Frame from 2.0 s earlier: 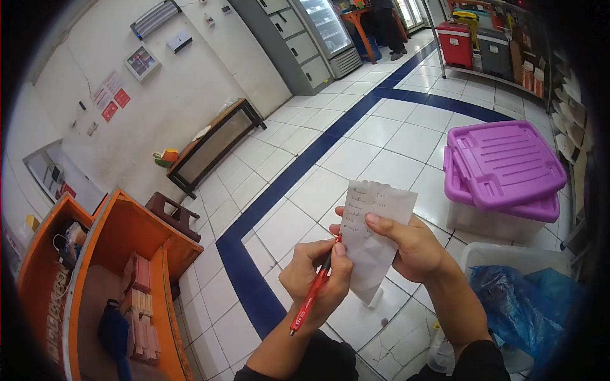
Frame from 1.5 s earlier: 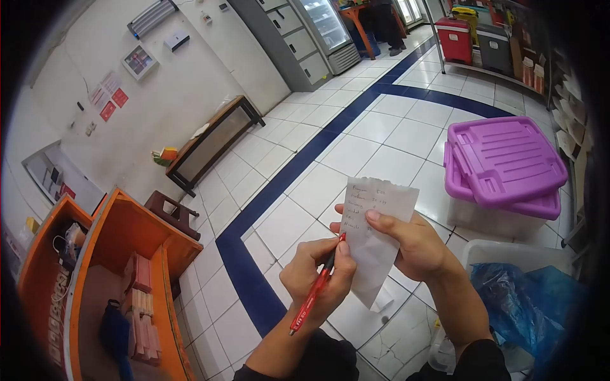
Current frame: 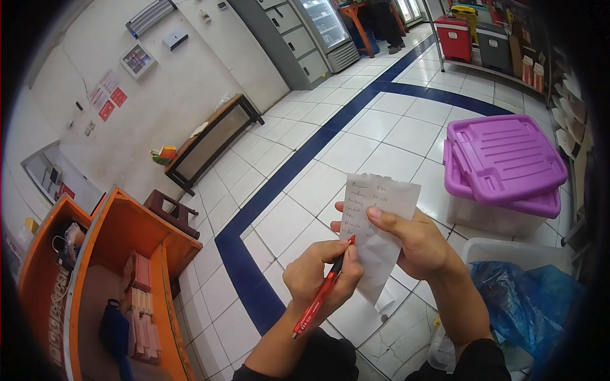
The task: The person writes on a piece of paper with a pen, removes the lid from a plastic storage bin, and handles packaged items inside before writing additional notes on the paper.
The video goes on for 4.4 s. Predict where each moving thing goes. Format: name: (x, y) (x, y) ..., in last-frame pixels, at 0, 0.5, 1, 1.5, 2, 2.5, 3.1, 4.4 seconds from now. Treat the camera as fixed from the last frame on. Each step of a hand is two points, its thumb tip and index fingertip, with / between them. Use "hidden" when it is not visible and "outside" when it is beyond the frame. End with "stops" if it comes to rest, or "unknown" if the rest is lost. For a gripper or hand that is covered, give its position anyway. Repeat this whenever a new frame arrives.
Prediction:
red pen: (320, 294) (324, 299) (315, 303) (314, 277) (317, 257) (344, 242) (360, 260) (324, 308)
long white paper strip: (377, 234) (377, 234) (376, 235) (382, 232) (374, 206) (387, 205) (417, 208) (385, 251)
blue plastic bag: (524, 306) (524, 306) (524, 306) (524, 306) (524, 306) (514, 299) (508, 309) (508, 309)
left hand: (352, 249)/(343, 246) (356, 255)/(344, 250) (347, 256)/(340, 249) (337, 233)/(337, 223) (351, 221)/(346, 240) (375, 210)/(368, 219) (395, 225)/(388, 225) (357, 264)/(340, 262)
right hand: (374, 208)/(348, 193) (373, 208)/(348, 194) (371, 210)/(345, 196) (385, 197)/(358, 183) (416, 186)/(401, 179) (512, 338)/(536, 300) (469, 211)/(435, 193) (394, 227)/(359, 216)

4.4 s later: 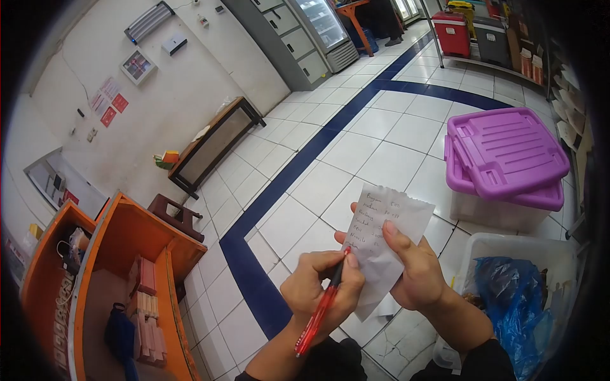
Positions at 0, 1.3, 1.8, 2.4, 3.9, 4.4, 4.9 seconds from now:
red pen: (323, 305) (338, 307) (342, 310) (322, 301) (334, 305) (337, 311) (341, 313)
left hand: (355, 260)/(338, 258) (371, 266)/(354, 261) (371, 265)/(357, 264) (354, 261)/(340, 259) (366, 267)/(351, 262) (369, 271)/(358, 265) (370, 271)/(359, 265)

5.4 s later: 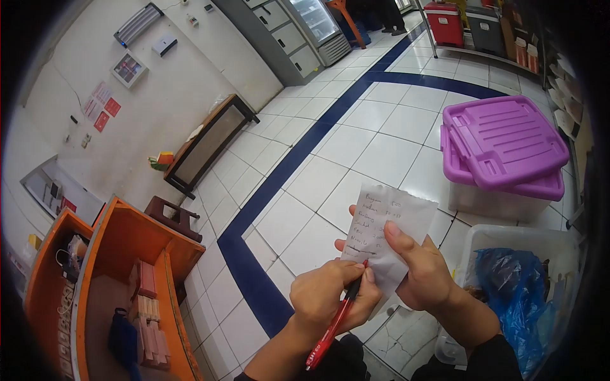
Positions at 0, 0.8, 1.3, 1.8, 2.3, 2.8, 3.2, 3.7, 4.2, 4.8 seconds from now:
red pen: (337, 318) (302, 306) (322, 265) (336, 252) (319, 270) (387, 243) (416, 256) (421, 237) (434, 261) hidden
long white paper strip: (384, 246) (395, 234) (371, 201) (385, 198) (382, 214) (444, 221) (454, 249) (412, 275) (424, 293) hidden
purple bin lid: (504, 138) (504, 138) (504, 138) (510, 139) (534, 204) (535, 298) (531, 294) (533, 308) (522, 335) (499, 364)
clear bin with yellow handles: (511, 295) (511, 295) (511, 295) (511, 295) (511, 295) (511, 295) (511, 295) (491, 341) outside outside
blue plastic bag: (514, 300) (514, 300) (522, 281) (516, 283) (516, 283) hidden hidden hidden hidden hidden
left hand: (369, 275)/(358, 268) (315, 251)/(310, 231) (358, 222)/(351, 231) (377, 215)/(366, 225) (367, 233)/(359, 241) (433, 225)/(426, 236) (446, 247)/(443, 252) (419, 225)/(415, 203) (459, 258)/(450, 265) (539, 319)/(523, 319)
right hand: (391, 222)/(356, 214) (405, 223)/(368, 223) (512, 282)/(535, 246) (520, 163)/(532, 180) (572, 241)/(569, 240) (501, 365)/(506, 374) (499, 355)/(523, 360) (521, 350)/(528, 363) unknown

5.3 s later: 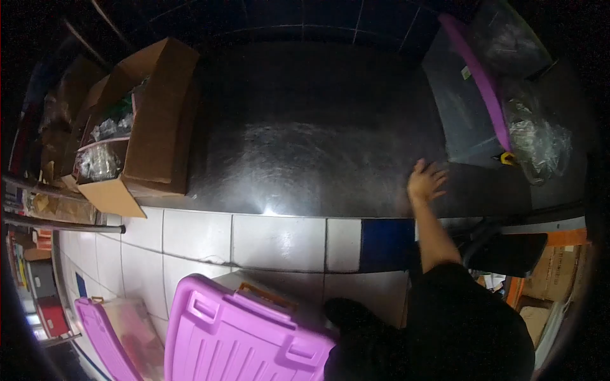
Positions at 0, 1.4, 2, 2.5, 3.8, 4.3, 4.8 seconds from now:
red pen: hidden outside (379, 268) (205, 368) hidden hidden outside
long white paper strip: hidden outside (380, 306) (217, 376) outside outside outside
purple bin lid: (246, 351) (289, 231) (428, 80) stops
purple bin lid: (103, 341) (103, 341) (103, 341) (103, 341) (183, 360) (123, 333) (156, 314)
clear bin with yellow handles: (267, 291) hidden (406, 141) stops
clear storage bin: (135, 335) (135, 335) (135, 335) (135, 335) outside outside (189, 377)
left hand: (176, 357)/(191, 354) (205, 367)/(215, 363) (395, 245)/(383, 254) (198, 363)/(192, 363) outside outside outside
right hand: (410, 164)/(423, 159) (388, 98)/(388, 98) (324, 169)/(308, 126) (338, 107)/(339, 93) outside (126, 343)/(111, 336) outside

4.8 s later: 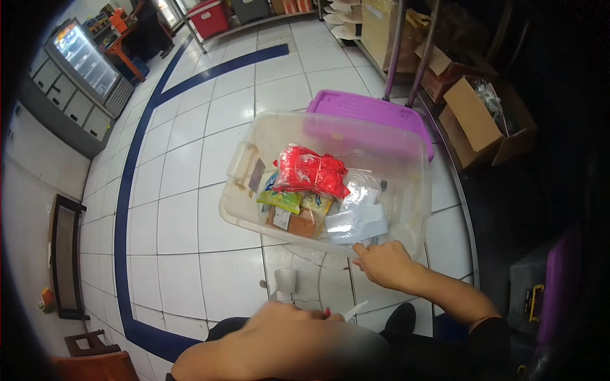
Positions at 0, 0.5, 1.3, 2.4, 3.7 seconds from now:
red pen: (326, 312) (337, 358) (331, 356) (330, 354) (281, 325)
long white paper strip: (351, 311) (263, 341) (262, 344) (264, 341) (346, 266)
clear storage bin: (326, 189) (351, 254) stops
clear plastic packet: (356, 224) (351, 287) (339, 276) (349, 287) (368, 299)
left hand: (333, 339)/(327, 328) outside/(320, 376) outside (319, 380)/(313, 377) (324, 273)/(314, 269)
right hand: (354, 269)/(364, 252) (361, 297)/(363, 287) (366, 264)/(363, 255) (370, 292)/(371, 272) (343, 240)/(337, 244)

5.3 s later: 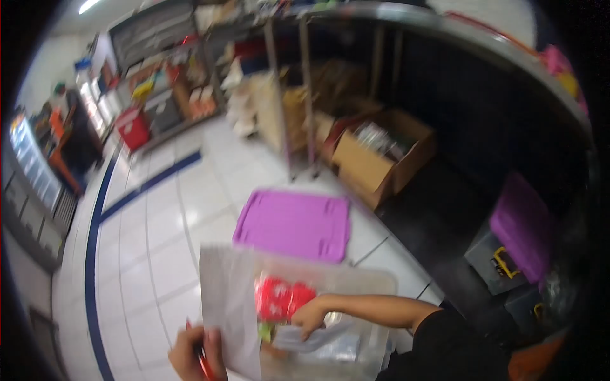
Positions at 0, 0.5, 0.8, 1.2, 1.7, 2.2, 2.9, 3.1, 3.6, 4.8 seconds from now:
red pen: (202, 357) (200, 369) (199, 376) outside (205, 376) (213, 379) (211, 366) (209, 372) (209, 375) (224, 376)
long white paper strip: (232, 305) (223, 306) (219, 307) (211, 308) (220, 308) (219, 289) (229, 284) (226, 287) stops
clear plastic packet: (307, 338) (494, 105) (508, 17) hidden hidden hidden hidden hidden hidden hidden

